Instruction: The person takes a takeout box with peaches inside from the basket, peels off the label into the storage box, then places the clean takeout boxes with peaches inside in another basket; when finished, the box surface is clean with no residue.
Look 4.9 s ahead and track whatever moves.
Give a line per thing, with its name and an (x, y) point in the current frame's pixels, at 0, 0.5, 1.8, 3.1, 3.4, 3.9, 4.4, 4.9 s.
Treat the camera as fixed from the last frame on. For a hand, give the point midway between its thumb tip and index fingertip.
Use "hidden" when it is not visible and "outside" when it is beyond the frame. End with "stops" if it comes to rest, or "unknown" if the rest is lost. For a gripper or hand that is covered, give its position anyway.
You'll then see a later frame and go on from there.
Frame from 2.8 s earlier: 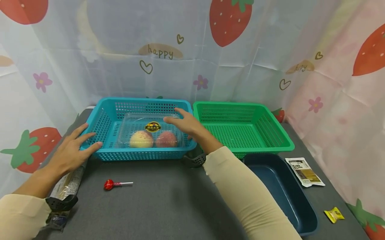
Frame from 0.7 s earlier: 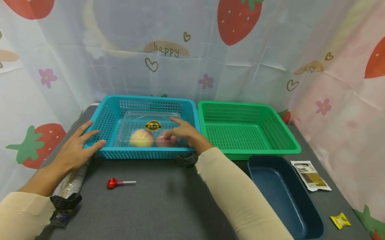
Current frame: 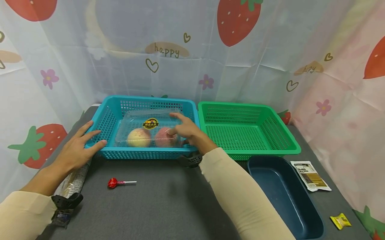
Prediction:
clear plastic takeout box with two peaches: (149, 129) (152, 127) (165, 120) (188, 168) (191, 178) (195, 187) (196, 189) (199, 188)
round black and gold label sticker: (150, 123) (154, 122) (170, 108) (195, 155) (197, 167) (200, 176) stops
right hand: (168, 123) (172, 120) (193, 111) (221, 156) (222, 165) (224, 173) stops

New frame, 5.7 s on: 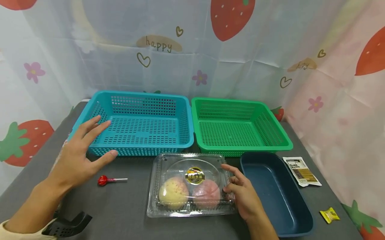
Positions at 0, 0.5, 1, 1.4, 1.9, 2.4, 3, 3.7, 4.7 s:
left hand: (117, 136) (141, 153) (157, 162) (164, 167) (167, 171) stops
right hand: (218, 173) (218, 172) (218, 173) (218, 173) (218, 172) (219, 172) (214, 155) (194, 159) (191, 166)

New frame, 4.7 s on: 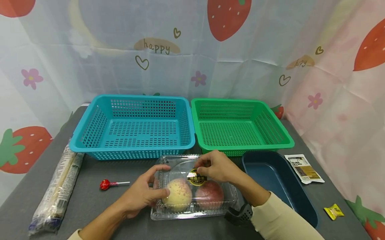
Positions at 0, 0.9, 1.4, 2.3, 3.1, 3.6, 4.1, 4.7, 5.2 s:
round black and gold label sticker: (196, 177) (198, 175) (205, 169) (239, 165) (261, 175) (261, 182) (261, 186) stops
right hand: (193, 167) (195, 164) (202, 158) (231, 153) (252, 164) (251, 170) (251, 175) (252, 172) (257, 162)

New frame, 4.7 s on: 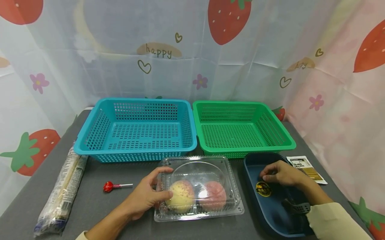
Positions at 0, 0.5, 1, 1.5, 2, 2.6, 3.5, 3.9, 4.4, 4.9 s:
clear plastic takeout box with two peaches: (199, 189) (199, 189) (199, 189) (199, 189) (199, 189) (199, 189) (208, 194) (220, 173) (234, 133) (245, 118)
left hand: (172, 177) (172, 177) (172, 176) (172, 178) (172, 178) (172, 179) (177, 176) (185, 155) (197, 120) (214, 108)
right hand: (254, 174) (259, 163) (269, 143) (279, 128) (277, 133) (272, 139) (273, 140) (273, 140) (276, 140) (271, 140)

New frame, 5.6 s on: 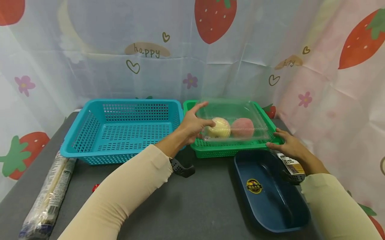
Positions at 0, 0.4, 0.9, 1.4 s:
clear plastic takeout box with two peaches: (233, 122) (229, 126) (231, 128) (231, 130)
left hand: (209, 113) (209, 117) (211, 119) (212, 122)

